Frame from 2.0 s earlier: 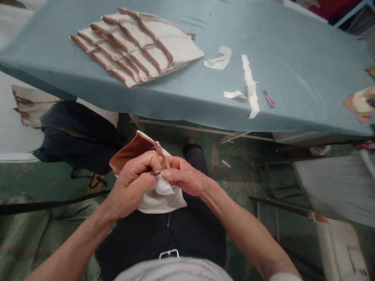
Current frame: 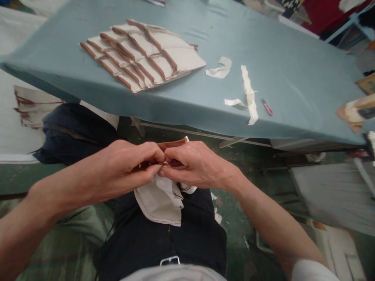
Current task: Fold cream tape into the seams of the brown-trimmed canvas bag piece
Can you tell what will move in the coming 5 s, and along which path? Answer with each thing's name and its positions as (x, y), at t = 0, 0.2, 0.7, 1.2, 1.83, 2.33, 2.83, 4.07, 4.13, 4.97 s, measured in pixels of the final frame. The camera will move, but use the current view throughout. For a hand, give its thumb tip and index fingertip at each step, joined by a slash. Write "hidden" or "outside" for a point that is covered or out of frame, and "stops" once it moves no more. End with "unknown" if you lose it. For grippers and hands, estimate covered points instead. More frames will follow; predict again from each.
right hand: (161, 170)/(174, 174) (160, 169)/(172, 173) (161, 171)/(174, 172) (159, 170)/(172, 170) (154, 177)/(166, 177) (154, 183)/(164, 179) (165, 180)/(167, 182) (174, 182)/(183, 187) (169, 182)/(184, 189) (176, 166)/(185, 181)

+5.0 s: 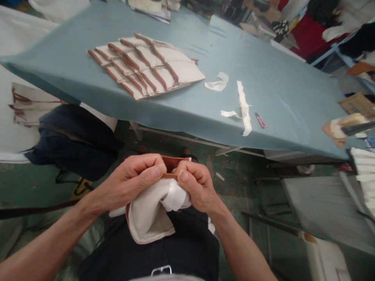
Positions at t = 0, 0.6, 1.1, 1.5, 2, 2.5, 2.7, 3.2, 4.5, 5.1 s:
brown-trimmed canvas bag piece: (157, 197) (155, 196) (156, 196) (159, 192) (161, 189) (157, 190) (158, 186) (157, 186) (177, 182) (184, 193)
left hand: (167, 169)/(151, 185) (156, 188)/(160, 189) (155, 194)/(152, 201) unknown
right hand: (174, 174)/(181, 189) (159, 194)/(169, 197) (163, 199)/(170, 200) (163, 197)/(170, 199) (161, 191)/(169, 194) (158, 192)/(160, 199) (157, 190)/(161, 198) (160, 192)/(169, 196) (197, 172)/(202, 175) (190, 172)/(193, 172)

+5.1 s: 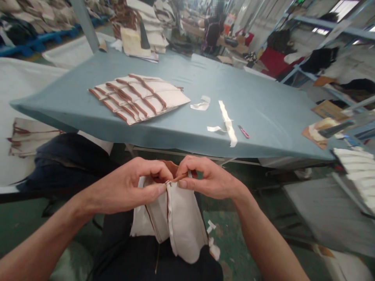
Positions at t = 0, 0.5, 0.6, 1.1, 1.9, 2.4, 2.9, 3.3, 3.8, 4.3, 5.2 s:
brown-trimmed canvas bag piece: (170, 207) (169, 204) (167, 205) (164, 186) (158, 195) (151, 197) (152, 201) (163, 188) (160, 192) (150, 190) (153, 198)
cream tape strip: hidden hidden hidden hidden (158, 207) (164, 188) (181, 193) (190, 215) (185, 231) (179, 209) (167, 164)
left hand: (165, 185)/(168, 192) (166, 184)/(165, 190) (166, 180)/(165, 186) (180, 171)/(171, 177) (159, 192)/(151, 194) (162, 178)/(154, 184) (169, 184)/(164, 192) (168, 205)/(169, 212) (164, 210)/(163, 216) (165, 179)/(154, 189) (161, 183)/(154, 206)
right hand: (174, 186)/(179, 186) (171, 182)/(177, 183) (172, 179)/(177, 181) (184, 165)/(188, 168) (193, 156)/(195, 154) (165, 185)/(168, 191) (174, 175)/(182, 191) (178, 203)/(185, 213) (172, 215)/(177, 234) unknown

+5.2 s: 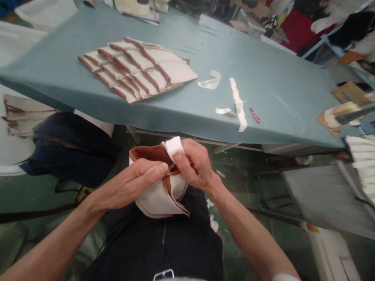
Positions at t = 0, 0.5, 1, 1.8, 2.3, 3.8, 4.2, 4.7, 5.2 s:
brown-trimmed canvas bag piece: (161, 183) (180, 169) (192, 174) (192, 189) (188, 196) (177, 176) (173, 175) (168, 176) (164, 179)
cream tape strip: (175, 148) (205, 160) (205, 161) (206, 163) (195, 170) (193, 166) (192, 168) (185, 170) (181, 171)
left hand: (169, 168)/(162, 191) (194, 194)/(191, 209) (208, 198)/(202, 213) (191, 184)/(190, 189) (184, 190)/(186, 196) (178, 175)/(179, 182) (178, 176)/(177, 185) (172, 175)/(174, 183) (170, 176)/(165, 186)
right hand: (173, 155)/(181, 167) (202, 170)/(200, 178) unknown

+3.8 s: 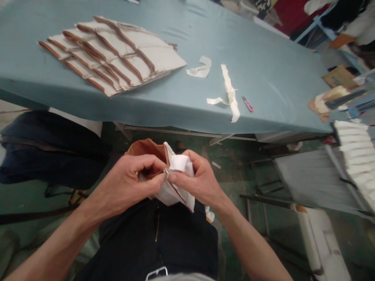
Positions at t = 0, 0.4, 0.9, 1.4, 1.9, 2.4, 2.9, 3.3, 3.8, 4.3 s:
brown-trimmed canvas bag piece: (163, 176) (160, 174) (156, 175) (149, 180) (156, 189) (159, 199) (159, 204) (157, 206) (159, 203) (158, 202)
cream tape strip: (180, 164) (180, 165) (174, 167) (168, 170) (164, 127) (160, 161) (159, 167) (160, 171) (160, 173) (160, 169)
left hand: (164, 175)/(166, 182) (165, 176)/(165, 185) (158, 174)/(163, 183) (156, 176)/(151, 187) (152, 171)/(154, 184) (140, 172)/(145, 177) (132, 187)/(151, 182) (135, 189)/(144, 191) (137, 190)/(127, 206) (143, 182)/(134, 197)
right hand: (162, 176)/(180, 170) (165, 175)/(174, 177) (166, 171)/(171, 176) (160, 167)/(166, 177) (155, 137)/(152, 142) (141, 185)/(150, 178) (143, 181)/(154, 185) (138, 203)/(157, 193) (150, 194)/(157, 196) (146, 187)/(156, 189)

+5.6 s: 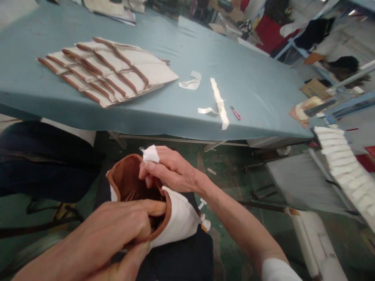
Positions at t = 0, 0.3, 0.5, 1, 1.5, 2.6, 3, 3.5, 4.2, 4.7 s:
brown-trimmed canvas bag piece: (154, 201) (159, 195) (170, 200) (165, 203) (164, 207) (160, 213) (162, 214) (161, 213) (158, 215) (153, 218)
cream tape strip: (151, 155) (180, 147) (169, 147) (176, 147) (173, 151) (163, 176) (162, 177) (162, 176) (159, 175) (157, 175)
right hand: (145, 161)/(148, 186) (169, 153)/(184, 178) (155, 155)/(177, 178) (161, 154)/(178, 172) (162, 156)/(171, 176) (144, 206)/(167, 195) (145, 203)/(167, 198) (149, 198)/(166, 194) (145, 194)/(161, 192) (141, 205)/(159, 195)

